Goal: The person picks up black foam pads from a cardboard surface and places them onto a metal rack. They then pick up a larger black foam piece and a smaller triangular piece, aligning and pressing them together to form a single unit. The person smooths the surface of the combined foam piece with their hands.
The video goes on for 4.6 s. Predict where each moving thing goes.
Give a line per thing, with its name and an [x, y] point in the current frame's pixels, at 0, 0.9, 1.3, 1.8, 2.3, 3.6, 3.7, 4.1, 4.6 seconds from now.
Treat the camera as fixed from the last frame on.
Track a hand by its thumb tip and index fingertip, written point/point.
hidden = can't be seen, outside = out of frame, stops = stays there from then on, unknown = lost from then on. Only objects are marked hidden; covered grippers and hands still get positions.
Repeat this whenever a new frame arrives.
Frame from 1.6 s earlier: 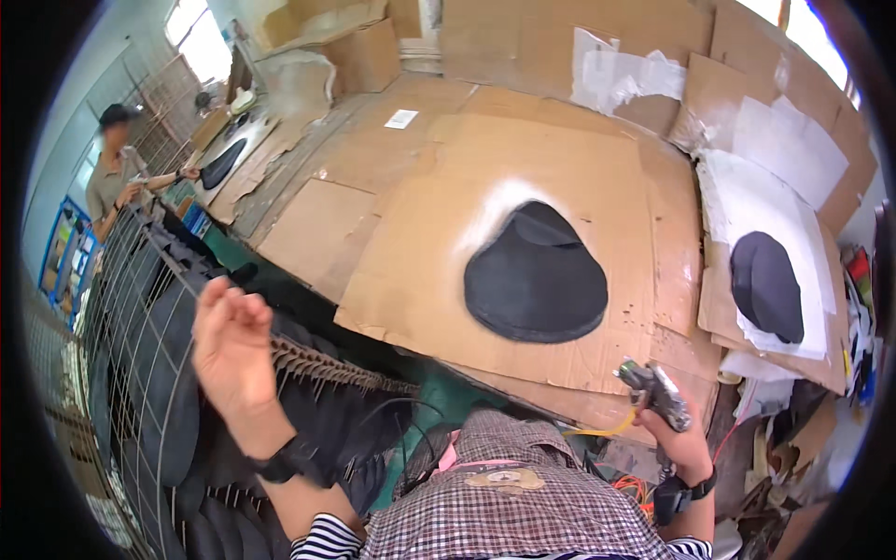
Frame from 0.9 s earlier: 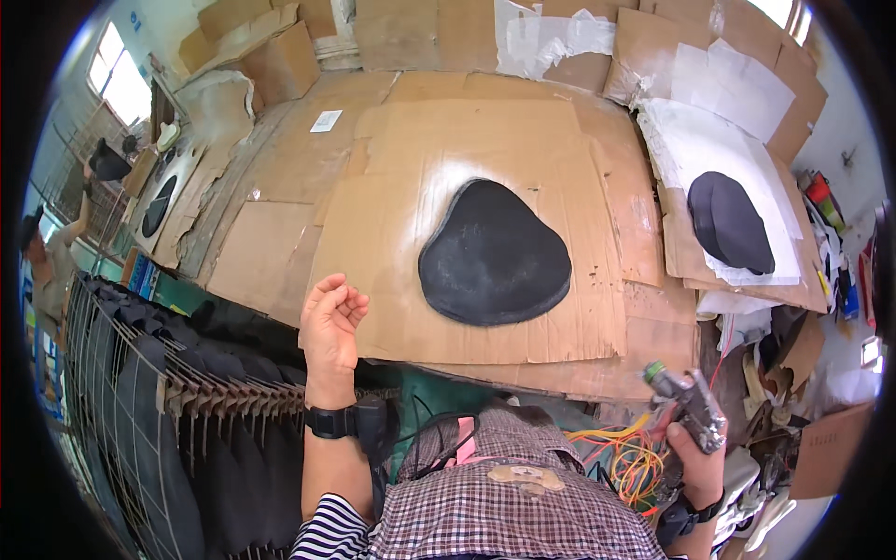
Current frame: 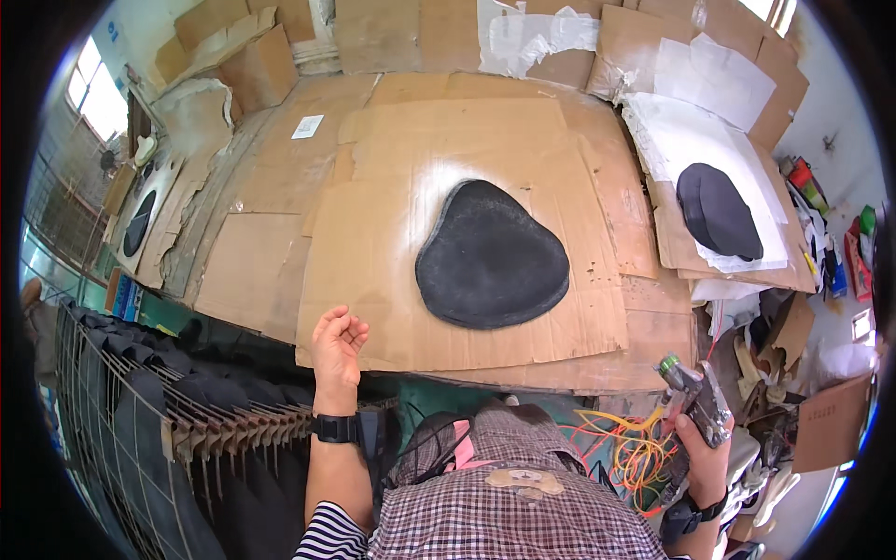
metal spray gun: [700, 398] [707, 343] [720, 348] [702, 356] [721, 339] [678, 324] [677, 327] [607, 402] [634, 339]
black rounded triangular foam pad: [490, 259] [490, 259] [495, 257] [497, 257] [490, 258] [61, 285] hidden hidden hidden
left hand: [344, 315]/[343, 308] [418, 310]/[416, 303] [423, 301]/[415, 292] [430, 291]/[427, 288] [437, 300]/[421, 292] unknown
right hand: [677, 416]/[691, 376] [686, 382]/[686, 342] [703, 382]/[702, 349] [689, 391]/[688, 348] [708, 373]/[704, 339] [660, 333]/[642, 324] [648, 338]/[629, 328] [592, 382]/[547, 366] [616, 361]/[581, 326]

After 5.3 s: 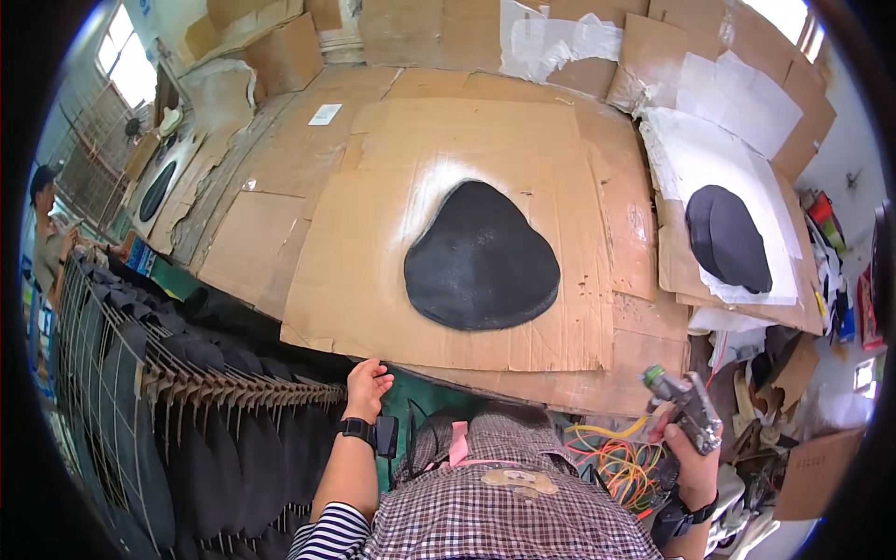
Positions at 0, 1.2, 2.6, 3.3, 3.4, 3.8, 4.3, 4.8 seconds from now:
metal spray gun: [689, 406] [608, 468] [614, 334] [622, 323] stops
black rounded triangular foam pad: [480, 260] [480, 260] [453, 165] [508, 95] [529, 116] [475, 220] [435, 218] [433, 253]
left hand: [372, 361]/[376, 359] [365, 362]/[369, 361] [361, 232]/[361, 238] [433, 98]/[449, 90] [420, 176]/[427, 177] [389, 279]/[383, 279] [408, 238]/[414, 236] [344, 237]/[348, 234]
right hand: [664, 429]/[676, 386] [584, 495]/[606, 443] [608, 348]/[620, 329] [575, 265]/[582, 246] [595, 260]/[603, 240] [520, 285]/[537, 259] [455, 267]/[442, 215] [429, 238]/[422, 226]

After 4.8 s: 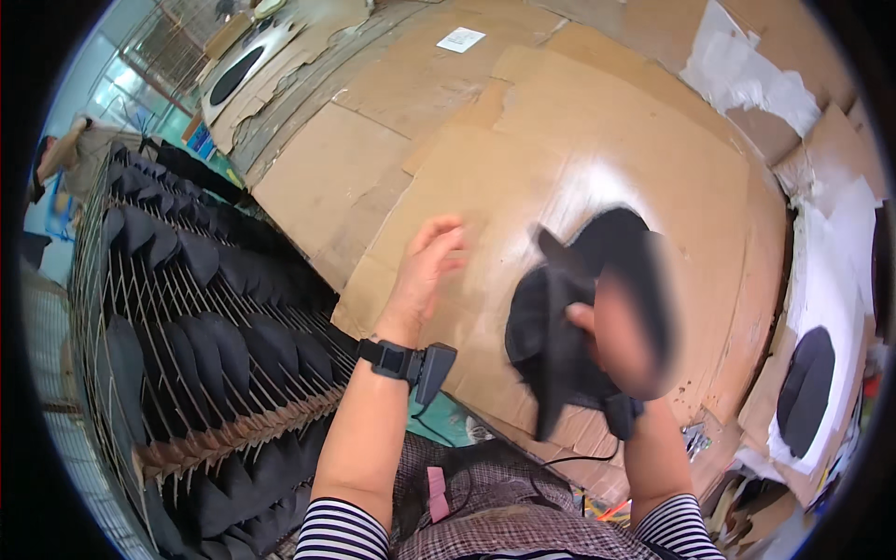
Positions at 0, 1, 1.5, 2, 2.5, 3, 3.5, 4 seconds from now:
black rounded triangular foam pad: [567, 325] [536, 294] [556, 222] [680, 362] [641, 400] [642, 410] [638, 443] [653, 478]
left hand: [451, 241]/[457, 235] [443, 293]/[414, 274] [443, 291]/[413, 275] [575, 368]/[577, 349] [621, 336]/[606, 364] [638, 385]/[625, 367] [608, 412]/[620, 411] [581, 419]/[600, 412]
right hand: [572, 305]/[566, 278] [530, 258]/[521, 256] [562, 217]/[539, 210] [700, 345]/[683, 313] [654, 386]/[648, 376] [614, 387]/[621, 378] [668, 394]/[668, 398] [598, 437]/[604, 430]

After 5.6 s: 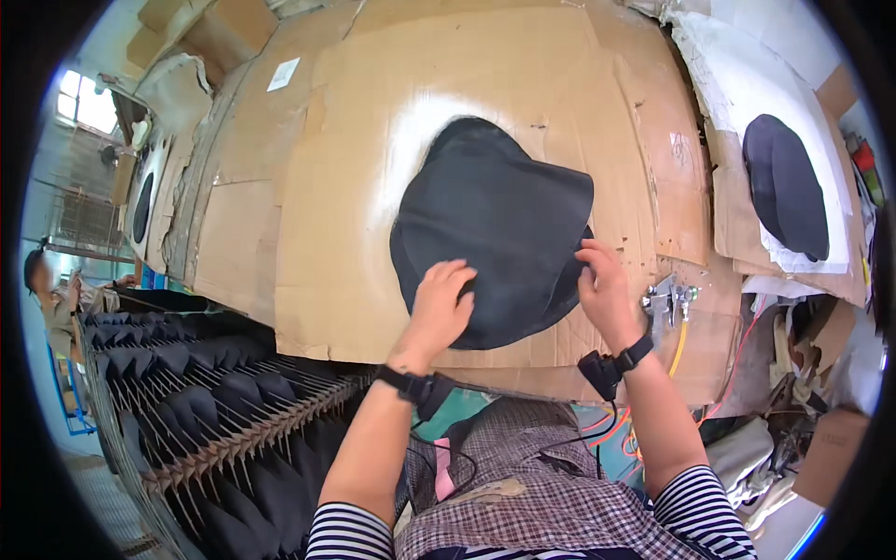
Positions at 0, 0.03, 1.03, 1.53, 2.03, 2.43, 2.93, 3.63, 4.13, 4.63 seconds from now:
black rounded triangular foam pad: [496, 232] [494, 232] [489, 235] [491, 234] [489, 240] [487, 242] [489, 247] [489, 244] [487, 255] [492, 254]
left hand: [461, 306]/[467, 281] [472, 297]/[477, 272] [570, 343]/[557, 300] [540, 288]/[522, 258] [539, 284]/[508, 253] [557, 306]/[543, 271] [567, 314]/[551, 287] [571, 316]/[553, 285] [569, 316]/[553, 287] [498, 268]/[473, 245]
right hand: [589, 267]/[580, 251] [583, 268]/[575, 253] [548, 225]/[538, 197] [543, 226]/[533, 200] [541, 226]/[531, 201] [541, 226]/[530, 200] [543, 225]/[530, 200] [543, 224]/[531, 200] [545, 224]/[531, 201] [532, 230]/[523, 203]

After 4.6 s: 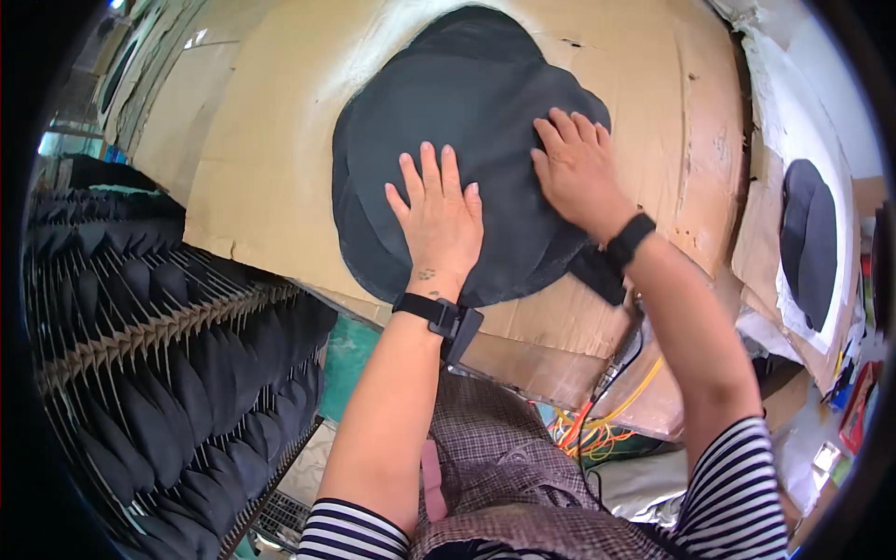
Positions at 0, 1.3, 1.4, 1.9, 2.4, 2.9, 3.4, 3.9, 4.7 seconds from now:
left hand: [468, 189]/[445, 150] [465, 192]/[443, 156] [467, 191]/[445, 155] [468, 192]/[447, 154] [383, 232]/[334, 205] [352, 194]/[312, 170] [363, 212]/[324, 180] [425, 205]/[400, 168] [428, 205]/[405, 166]
right hand: [528, 154]/[527, 115] [545, 193]/[520, 158] [528, 203]/[502, 168] [501, 205]/[475, 172] [540, 197]/[516, 162] [529, 198]/[509, 167] [527, 199]/[509, 166] [564, 190]/[556, 155] [501, 211]/[474, 179]

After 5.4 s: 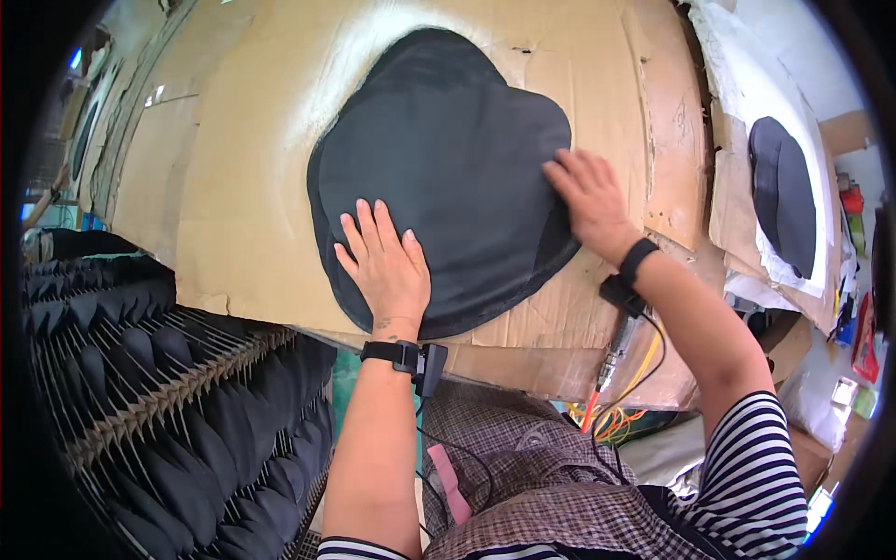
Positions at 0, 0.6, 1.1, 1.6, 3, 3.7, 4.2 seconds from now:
right hand: [566, 195]/[548, 164] [530, 287]/[514, 259] [424, 219]/[414, 186] [500, 194]/[490, 165] [502, 221]/[491, 190] [463, 219]/[433, 195] [513, 212]/[516, 168]

